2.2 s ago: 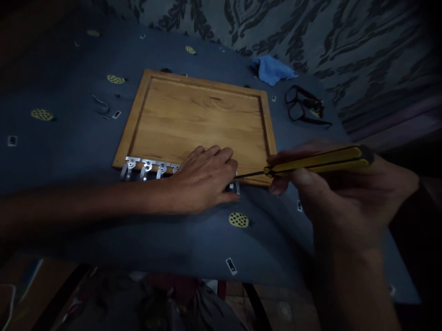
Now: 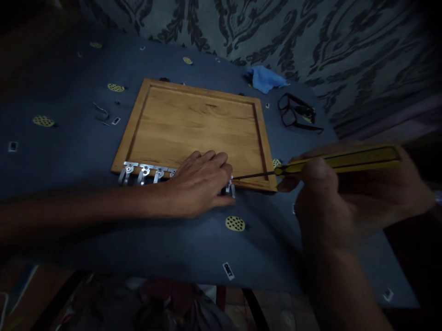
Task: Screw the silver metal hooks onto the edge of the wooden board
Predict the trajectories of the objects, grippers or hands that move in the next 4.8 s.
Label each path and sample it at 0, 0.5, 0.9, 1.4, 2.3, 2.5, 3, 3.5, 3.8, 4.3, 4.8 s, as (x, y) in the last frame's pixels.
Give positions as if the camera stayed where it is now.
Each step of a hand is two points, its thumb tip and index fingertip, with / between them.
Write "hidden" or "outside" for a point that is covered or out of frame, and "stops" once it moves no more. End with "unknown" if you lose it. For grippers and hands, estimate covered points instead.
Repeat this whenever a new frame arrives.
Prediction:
yellow and black screwdriver: (325, 163) (302, 166) (297, 170) (313, 165) (302, 162) (300, 161) (299, 163) (314, 159) (303, 161) (298, 165) (329, 165)
right hand: (300, 154)/(304, 169) (274, 163)/(287, 171) (265, 176)/(278, 158) (279, 161)/(283, 167) (266, 162)/(282, 155) (265, 166)/(277, 151) (255, 163)/(272, 171) (277, 155)/(289, 166) (265, 159)/(280, 168) (265, 165)/(269, 154) (282, 159)/(280, 160)

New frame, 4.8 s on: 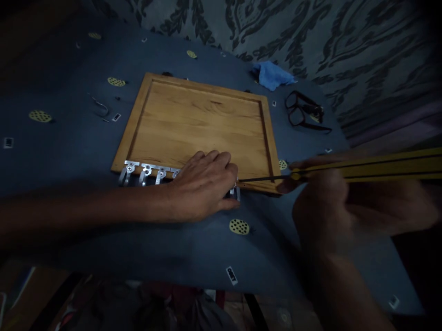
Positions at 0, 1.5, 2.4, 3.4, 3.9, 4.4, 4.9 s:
yellow and black screwdriver: (349, 170) (312, 169) (321, 165) (317, 164) (317, 160) (312, 172) (313, 168)
right hand: (295, 161)/(292, 163) (272, 170)/(275, 167) (284, 161)/(284, 159) (271, 162)/(283, 161) (280, 164)/(285, 154) (265, 171)/(279, 170) (269, 170)/(279, 164)

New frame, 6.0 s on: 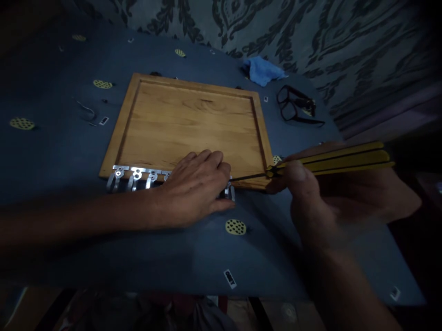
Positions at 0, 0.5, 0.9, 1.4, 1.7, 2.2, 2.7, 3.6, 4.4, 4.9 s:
yellow and black screwdriver: (319, 163) (309, 166) (307, 166) (307, 162) (311, 166) (310, 164) (308, 163) (345, 167) (314, 164) (310, 166)
right hand: (278, 158)/(278, 181) (270, 163)/(272, 170) (262, 164)/(270, 162) (262, 163)/(281, 157) (300, 160)/(300, 144) (289, 161)/(291, 157) (281, 165)/(293, 155) (326, 164)/(327, 156) (304, 157)/(299, 153) (285, 169)/(301, 145)

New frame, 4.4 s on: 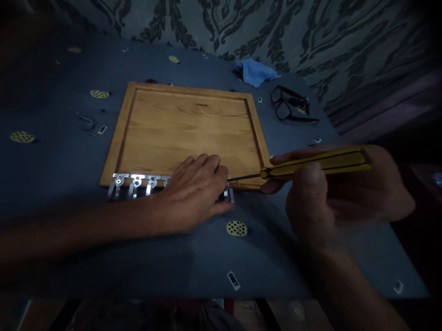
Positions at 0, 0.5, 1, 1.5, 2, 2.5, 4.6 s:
yellow and black screwdriver: (305, 166) (301, 168) (301, 171) (301, 173) (298, 169) (329, 166) (300, 169)
right hand: (295, 160)/(292, 155) (279, 172)/(292, 149) unknown

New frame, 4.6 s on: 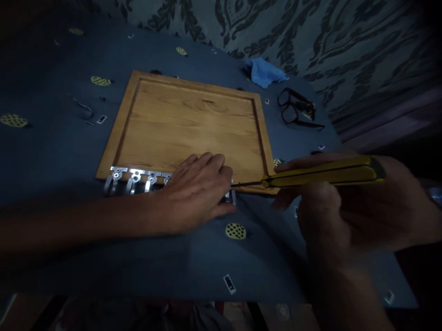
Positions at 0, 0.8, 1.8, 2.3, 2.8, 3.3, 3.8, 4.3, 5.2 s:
yellow and black screwdriver: (314, 175) (318, 184) (314, 181) (321, 192) (311, 205) (303, 174) (312, 177) (313, 180) (379, 177)
left hand: (230, 206)/(219, 186) (230, 205)/(219, 185) (224, 199)/(219, 187) (233, 199)/(219, 189) (228, 196)/(220, 191) (227, 203)/(218, 184) stops
right hand: (285, 179)/(314, 166) (279, 181)/(292, 164) (282, 180)/(294, 174) (291, 195)/(281, 178) (324, 230)/(285, 194) (277, 176)/(280, 178) (277, 180)/(289, 178) (280, 178)/(286, 182) (374, 171)/(337, 176)

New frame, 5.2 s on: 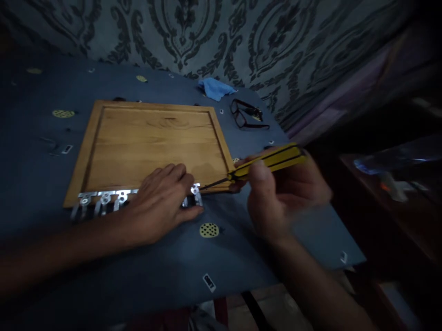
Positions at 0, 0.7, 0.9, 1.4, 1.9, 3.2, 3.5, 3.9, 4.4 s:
yellow and black screwdriver: (260, 165) (243, 165) (236, 167) (232, 167) (236, 168) hidden (251, 159) (234, 164) hidden
right hand: (251, 163)/(245, 169) (229, 163)/(230, 166) (227, 163)/(226, 166) (224, 166)/(220, 162) (216, 176)/(220, 168) unknown

